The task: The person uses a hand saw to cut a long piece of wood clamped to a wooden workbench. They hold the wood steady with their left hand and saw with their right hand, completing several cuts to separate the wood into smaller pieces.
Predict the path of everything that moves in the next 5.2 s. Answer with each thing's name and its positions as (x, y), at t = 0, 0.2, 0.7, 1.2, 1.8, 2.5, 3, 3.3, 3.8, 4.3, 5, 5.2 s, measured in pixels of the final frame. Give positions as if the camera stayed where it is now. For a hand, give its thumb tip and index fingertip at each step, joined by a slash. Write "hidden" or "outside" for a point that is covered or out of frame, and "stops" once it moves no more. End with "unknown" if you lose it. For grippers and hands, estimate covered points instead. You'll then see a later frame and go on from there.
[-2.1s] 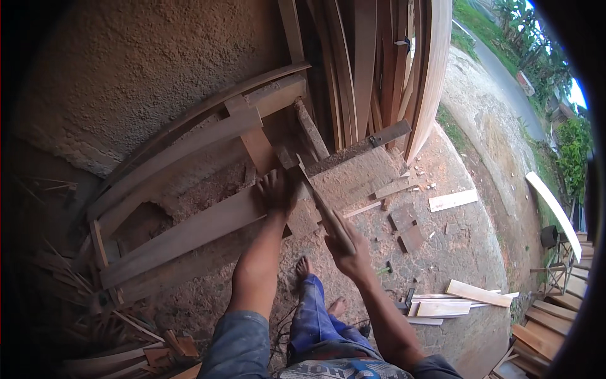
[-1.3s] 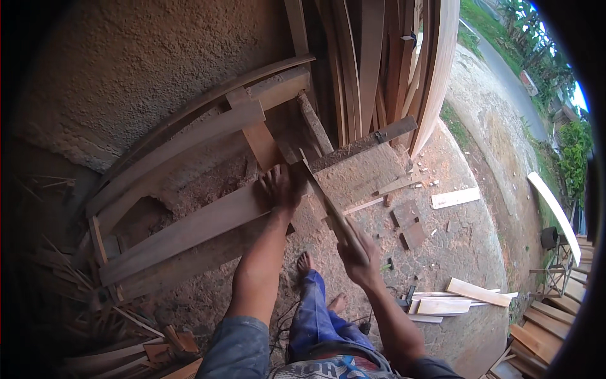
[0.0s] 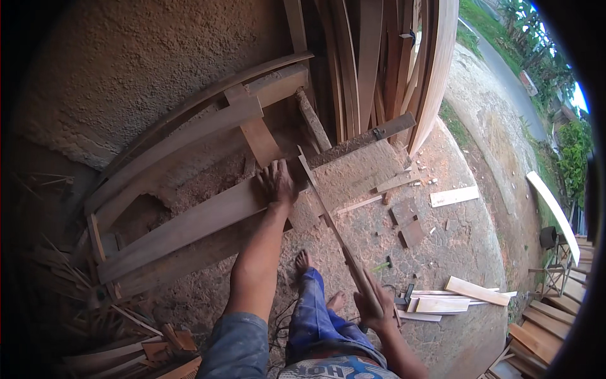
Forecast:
hand saw with wooden handle: (347, 250) (344, 236) (345, 239) (346, 250) (331, 206) (332, 220) (329, 214) (329, 185) (333, 199) (336, 209) (327, 199) (352, 261)
right hand: (356, 293)/(364, 270) (352, 274)/(359, 252) (353, 282)/(363, 260) (355, 292)/(362, 272) (333, 236)/(343, 212) (344, 262)/(350, 229) (337, 254)/(343, 220) (336, 216)/(338, 191) (339, 231)/(341, 207) (343, 245)/(348, 221) (331, 232)/(336, 207) (364, 314)/(371, 293)

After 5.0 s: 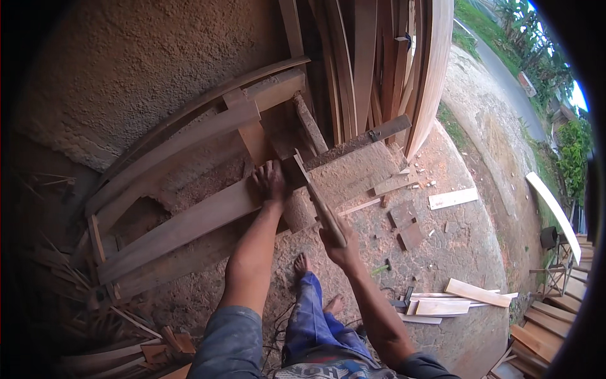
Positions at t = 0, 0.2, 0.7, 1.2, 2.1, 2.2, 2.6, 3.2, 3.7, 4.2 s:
hand saw with wooden handle: (318, 201) (345, 262) (342, 255) (344, 260) (356, 272) (345, 256) (349, 266) (346, 273) (377, 215) (351, 212)
long wide wooden plank: (189, 224) (191, 226) (192, 226) (190, 225) (192, 225) (189, 228) (192, 230) (192, 229) (204, 227) (204, 227)
left hand: (282, 175)/(279, 168) (282, 168)/(279, 164) (282, 167)/(279, 163) (281, 169)/(279, 165) (285, 168)/(280, 164) (282, 170)/(278, 165) (286, 171)/(282, 166) (279, 175)/(278, 165) (337, 275)/(343, 264) (162, 273)/(169, 271)
right hand: (323, 233)/(328, 208) (359, 314)/(365, 294) (358, 315)/(368, 288) (366, 322)/(373, 296) (375, 330)/(384, 304) (357, 308)/(366, 278) (363, 318)/(370, 294) (359, 317)/(369, 293) (380, 270)/(396, 246) (369, 260)/(375, 249)

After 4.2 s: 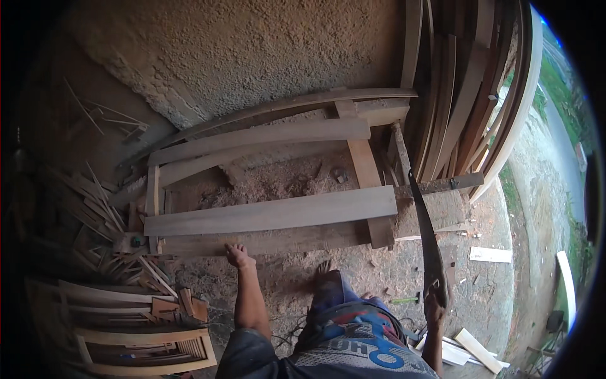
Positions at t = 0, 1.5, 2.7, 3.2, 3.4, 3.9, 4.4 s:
hand saw with wooden handle: (429, 244) (444, 249) (426, 251) (423, 249) stops
long wide wooden plank: (273, 214) (310, 204) (281, 211) stops
left hand: (225, 245)/(230, 244) (271, 193)/(257, 200) (392, 194)/(385, 192) (391, 189)/(382, 188) (391, 189)/(382, 187) (394, 188)/(383, 185) (393, 190)/(382, 181)
right hand: (431, 287)/(436, 280) (434, 286)/(450, 274) (418, 295)/(437, 278) (415, 284)/(434, 267) (412, 286)/(430, 271) stops

